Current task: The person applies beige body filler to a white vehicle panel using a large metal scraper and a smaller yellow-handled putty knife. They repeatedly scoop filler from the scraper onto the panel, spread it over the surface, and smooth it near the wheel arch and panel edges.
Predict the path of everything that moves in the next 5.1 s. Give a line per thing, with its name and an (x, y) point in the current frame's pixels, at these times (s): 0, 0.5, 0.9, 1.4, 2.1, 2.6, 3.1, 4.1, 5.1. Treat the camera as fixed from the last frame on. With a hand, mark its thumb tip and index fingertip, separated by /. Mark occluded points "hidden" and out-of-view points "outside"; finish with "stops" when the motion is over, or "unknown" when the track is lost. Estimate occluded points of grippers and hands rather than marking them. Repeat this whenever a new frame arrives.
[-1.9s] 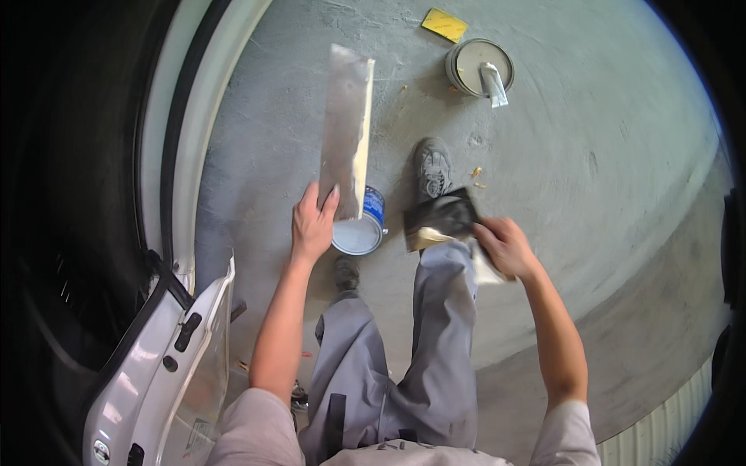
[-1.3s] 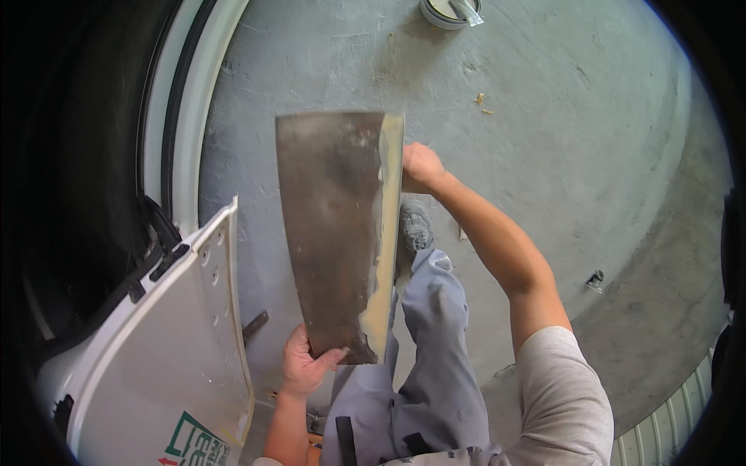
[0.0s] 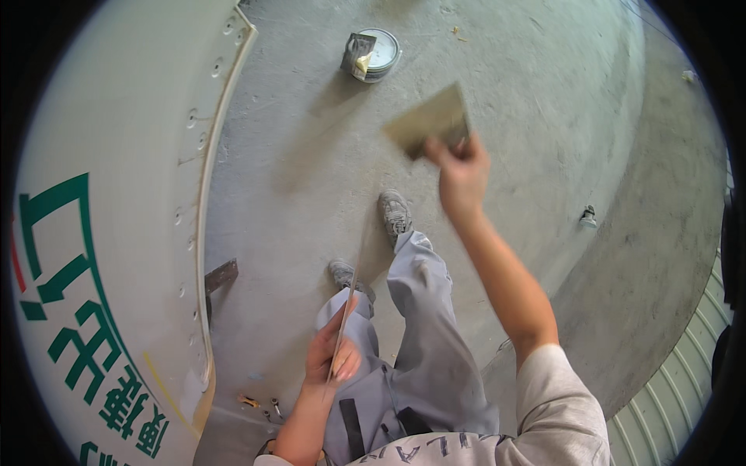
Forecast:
large rectangular metal scraper: (343, 326) (389, 230) (370, 155) (282, 285) (225, 282) (219, 300) hidden hidden (212, 285)
small putty knife with yellow grip: (429, 121) (455, 117) (342, 230) (391, 121) (357, 173) (376, 177) (395, 161) (387, 155) (298, 204)
small dark steel filler spreader: (358, 56) (358, 56) (358, 56) (358, 56) (358, 56) (358, 56) (358, 56) (363, 104) (287, 128)
left hand: (328, 339)/(354, 300) (364, 277)/(407, 259) (364, 204)/(381, 196) (278, 308)/(277, 288) (196, 300)/(201, 287) (232, 288)/(232, 287) (322, 54)/(324, 58) (347, 102)/(349, 94) (206, 298)/(209, 296)
right hand: (428, 139)/(433, 137) (453, 132)/(457, 120) (353, 223)/(352, 210) (393, 136)/(399, 111) (363, 185)/(362, 162) (382, 187)/(378, 168) (402, 157)/(398, 150) (393, 144)/(390, 143) (294, 198)/(283, 195)

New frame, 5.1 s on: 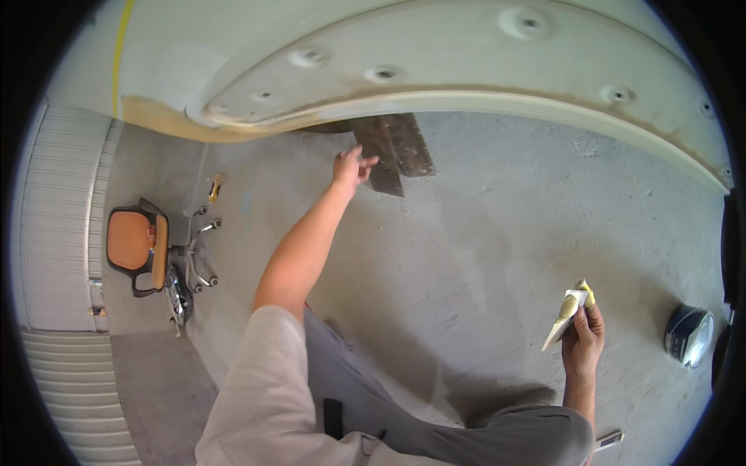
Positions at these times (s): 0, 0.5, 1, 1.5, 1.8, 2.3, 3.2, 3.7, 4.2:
large rectangular metal scraper: (378, 155) (395, 164) (371, 266) (345, 315) (379, 309) (276, 314) (259, 254) (258, 265) (257, 270)
small putty knife with yellow grip: (567, 317) (529, 374) (486, 290) (523, 369) (334, 427) (246, 293) (300, 169) (283, 157) (296, 162)
left hand: (357, 147)/(357, 150) (370, 159)/(391, 162) (364, 245)/(380, 228) (283, 296)/(318, 271) (353, 291)/(386, 284) (272, 304)/(292, 295) (260, 244)/(270, 235) (260, 255)/(270, 248) (259, 260)/(268, 253)
right hand: (577, 311)/(576, 290) (543, 369)/(552, 345) (499, 282)/(497, 253) (535, 393)/(545, 370) (349, 453)/(379, 435) (241, 304)/(249, 291) (291, 178)/(295, 175) (266, 170)/(275, 165) (283, 173)/(284, 169)

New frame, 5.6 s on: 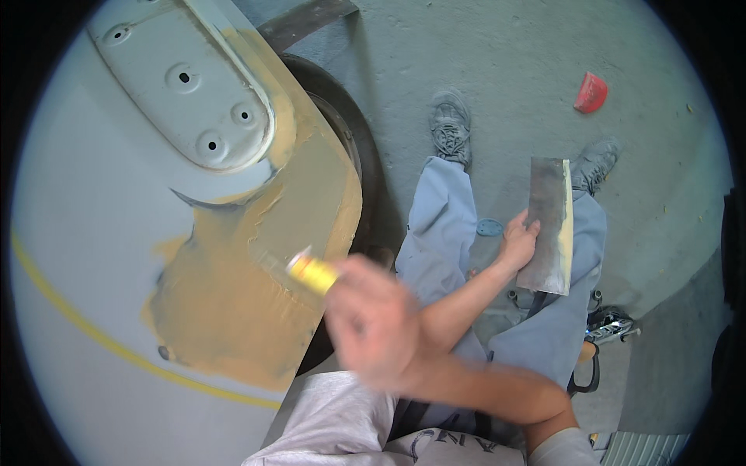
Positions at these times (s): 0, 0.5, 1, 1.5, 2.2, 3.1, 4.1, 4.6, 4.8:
large rectangular metal scraper: (548, 226) (550, 230) (551, 233) (551, 232) (551, 233) (552, 233) (623, 264) (604, 259) (619, 264)
small putty knife with yellow grip: (291, 268) (334, 207) (370, 173) (379, 207) (338, 301) (317, 306) (598, 342) (658, 253) (679, 234)
left hand: (539, 220)/(534, 207) (537, 225)/(535, 214) (535, 227)/(534, 215) (541, 227)/(536, 215) (542, 229)/(539, 217) (542, 228)/(537, 214) (607, 293)/(598, 234) (600, 285)/(586, 231) (612, 290)/(599, 233)
right hand: (334, 299)/(319, 282) (350, 252)/(347, 234) (386, 187)/(381, 185) (389, 234)/(384, 220) (364, 322)/(350, 298) (348, 342)/(333, 317) (601, 361)/(602, 356) (657, 272)/(662, 256) (679, 251)/(678, 228)

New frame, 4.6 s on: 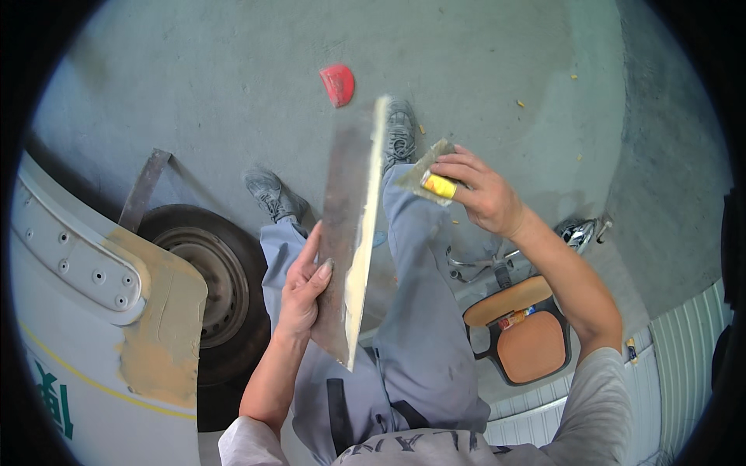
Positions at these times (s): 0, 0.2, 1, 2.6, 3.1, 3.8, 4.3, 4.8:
large rectangular metal scraper: (351, 233) (369, 226) (349, 204) (187, 260) (181, 272) (166, 354) (173, 293) (191, 260)
small putty knife with yellow grip: (429, 175) (455, 129) (446, 137) (240, 295) (241, 314) (239, 409) (251, 345) (245, 287)
left hand: (333, 264)/(326, 222) (347, 261)/(335, 215) (313, 254)/(306, 192) (145, 247)/(170, 249) (151, 258)/(170, 261) (139, 348)/(151, 339) (140, 286)/(159, 285) (154, 248)/(176, 248)
right hand: (453, 190)/(430, 175) (467, 145)/(453, 124) (465, 161)/(452, 135) (224, 274)/(206, 263) (224, 290)/(208, 279) (219, 379)/(202, 366) (229, 314)/(211, 299) (227, 273)/(214, 263)

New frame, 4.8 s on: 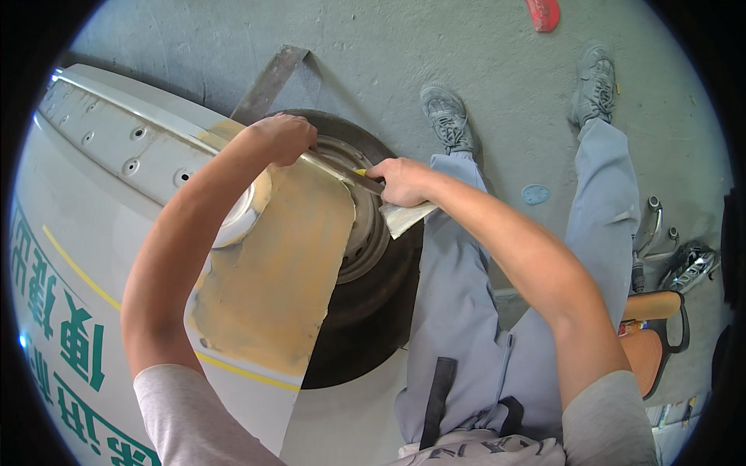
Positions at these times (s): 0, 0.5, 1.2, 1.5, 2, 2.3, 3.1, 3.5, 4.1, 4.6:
large rectangular metal scraper: (336, 170) (323, 198) (257, 333) (256, 357) (337, 160) (330, 160) (325, 174) (316, 220) (271, 324) (255, 360)
small putty knife with yellow grip: (406, 217) (401, 270) (342, 426) (366, 435) (407, 212) (396, 206) (392, 239) (390, 301) (355, 410) (351, 438)
left hand: (282, 148)/(314, 152) (277, 173)/(300, 179) (216, 318)/(238, 306) (194, 331)/(241, 320) (279, 134)/(311, 141) (279, 136)/(307, 142) (275, 158)/(304, 161) (274, 196)/(295, 197) (215, 307)/(257, 295) (195, 346)/(236, 335)
right hand: (387, 194)/(365, 179) (388, 234)/(362, 214) (326, 380)/(317, 357) (346, 387)/(329, 367) (392, 183)/(365, 166) (378, 183)/(358, 170) (381, 206)/(353, 188) (383, 260)/(358, 236) (340, 367)/(330, 346) (332, 398)/(317, 375)

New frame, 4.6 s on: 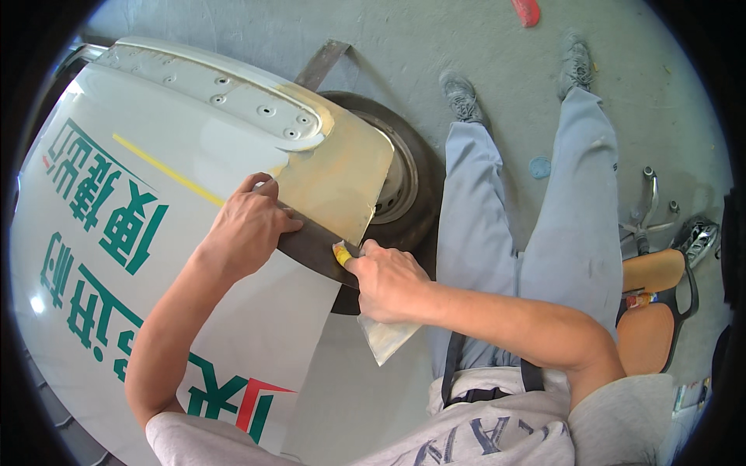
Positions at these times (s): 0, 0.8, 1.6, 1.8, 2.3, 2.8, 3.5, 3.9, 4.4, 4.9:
large rectangular metal scraper: (310, 245) (482, 18) (419, 55) (451, 77) (465, 134) (456, 132) (424, 137) (407, 136) (406, 135) (425, 142)
small putty knife with yellow grip: (387, 338) (640, 61) outside outside (388, 55) (403, 49) (333, 102) (359, 116) (383, 136) (407, 145)
left hand: (259, 226)/(298, 221) (473, 56)/(440, 37) (428, 76)/(431, 62) (458, 100)/(460, 87) (476, 164)/(475, 146) (467, 157)/(463, 147) (440, 151)/(436, 139) (429, 152)/(423, 138) (427, 149)/(421, 136) (431, 151)/(427, 139)
right hand: (374, 289)/(360, 271) (623, 16)/(624, 45) outside outside (385, 51)/(382, 51) (410, 39)/(403, 38) (338, 84)/(337, 83) (363, 98)/(359, 99) (388, 122)/(384, 121) (421, 133)/(417, 133)

